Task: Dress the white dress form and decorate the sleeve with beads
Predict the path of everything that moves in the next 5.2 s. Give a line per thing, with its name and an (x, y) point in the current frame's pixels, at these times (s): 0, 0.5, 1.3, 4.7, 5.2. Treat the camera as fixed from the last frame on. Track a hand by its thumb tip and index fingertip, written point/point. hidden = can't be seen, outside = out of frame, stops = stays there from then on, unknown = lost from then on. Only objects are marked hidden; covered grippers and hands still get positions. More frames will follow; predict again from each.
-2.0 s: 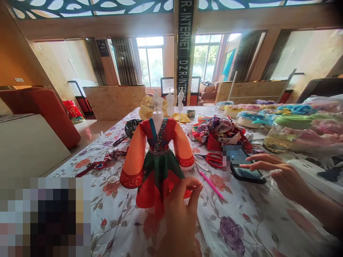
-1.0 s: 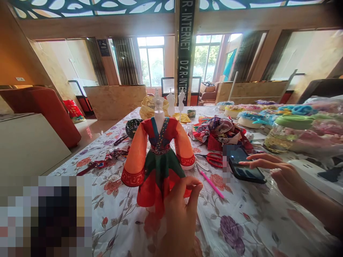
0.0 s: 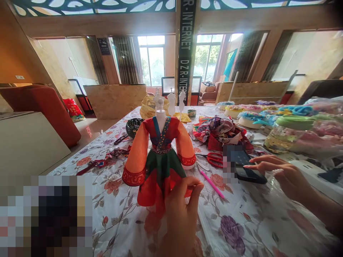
left hand: (199, 184)/(201, 186) (199, 184)/(200, 186) (212, 200)/(202, 183) (184, 175)/(178, 182) (186, 180)/(178, 184)
right hand: (272, 173)/(253, 174) (264, 171)/(249, 165) (224, 185)/(221, 198) unknown

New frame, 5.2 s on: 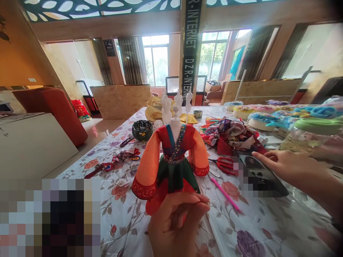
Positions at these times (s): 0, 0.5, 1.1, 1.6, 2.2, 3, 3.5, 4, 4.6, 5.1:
strip of small pearl beads: hidden hidden hidden hidden hidden hidden hidden (216, 179) (203, 177) (197, 175)
left hand: (205, 196)/(196, 201) (194, 212)/(185, 218) (195, 213)/(189, 216) (201, 196)/(194, 198) (211, 191)/(205, 188) unknown
right hand: (248, 152)/(269, 162) (236, 161)/(256, 161) (238, 159)/(262, 159) (222, 178)/(221, 187) (222, 191)/(226, 194) (225, 184)/(220, 179) (229, 185)/(228, 190) (221, 186)/(218, 187) (208, 183)/(203, 180) (203, 180)/(202, 181)

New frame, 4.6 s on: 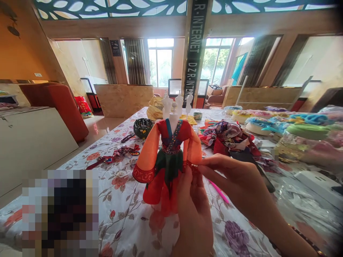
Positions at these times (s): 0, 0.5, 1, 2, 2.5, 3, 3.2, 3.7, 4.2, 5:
strip of small pearl beads: (195, 165) (190, 165) (191, 165) (194, 168) (193, 170) (194, 171) (195, 171) stops
right hand: (198, 170)/(195, 168) (195, 168)/(194, 169) (195, 167)/(194, 170) (197, 169)/(196, 169) (196, 175)/(196, 177) (200, 172)/(202, 177) (203, 170)/(203, 175) (202, 175)/(203, 179) (200, 175)/(201, 178) (202, 172)/(205, 176)

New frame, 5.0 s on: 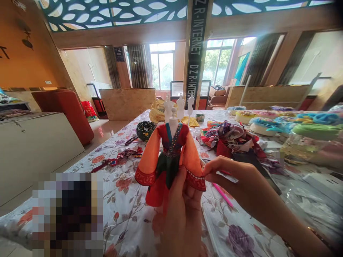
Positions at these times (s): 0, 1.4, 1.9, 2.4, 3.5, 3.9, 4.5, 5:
strip of small pearl beads: (196, 176) (193, 179) (190, 176) (188, 174) (185, 172) (184, 171) (184, 173) (183, 169)
right hand: (203, 174)/(205, 178) (202, 181)/(204, 182) (199, 180)/(201, 181) (196, 178)/(197, 180) (200, 176)/(192, 180) (199, 176)/(190, 184) (198, 176)/(188, 180) (197, 177)/(188, 182)

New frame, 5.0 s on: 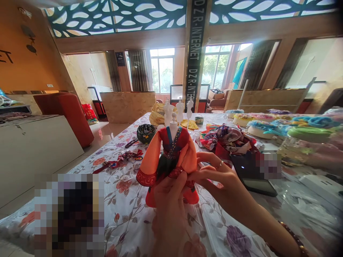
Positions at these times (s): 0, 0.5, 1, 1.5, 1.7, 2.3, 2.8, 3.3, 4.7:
strip of small pearl beads: (182, 170) (181, 169) (184, 171) (183, 170) (182, 170) (184, 172) (184, 172) (185, 171) (186, 182)
left hand: (186, 170)/(184, 172) (183, 167)/(183, 165) (181, 168)/(182, 167) (185, 166)/(183, 164) (184, 167)/(183, 166) (183, 169)/(182, 169) (183, 167)/(181, 168) (180, 168)/(181, 168) (187, 194)/(169, 178)
right hand: (195, 177)/(187, 182) (196, 177)/(187, 182) (196, 176)/(188, 182) (196, 177)/(186, 182) (195, 177)/(186, 183) (194, 177)/(186, 182) (195, 176)/(186, 182) (196, 176)/(191, 180) (192, 192)/(195, 192)

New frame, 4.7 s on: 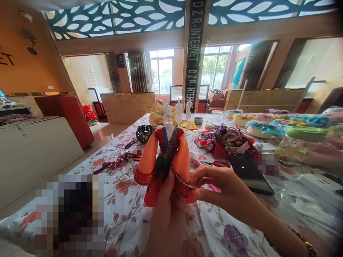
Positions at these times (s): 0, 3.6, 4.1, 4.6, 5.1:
strip of small pearl beads: (183, 181) (187, 184) (189, 182) (190, 181) (189, 185)
left hand: (184, 193)/(167, 178) (189, 197)/(179, 180) unknown
right hand: (189, 191)/(191, 191) (195, 172)/(195, 172) (190, 176)/(193, 172) (189, 180)/(190, 176) (191, 174)/(184, 161)

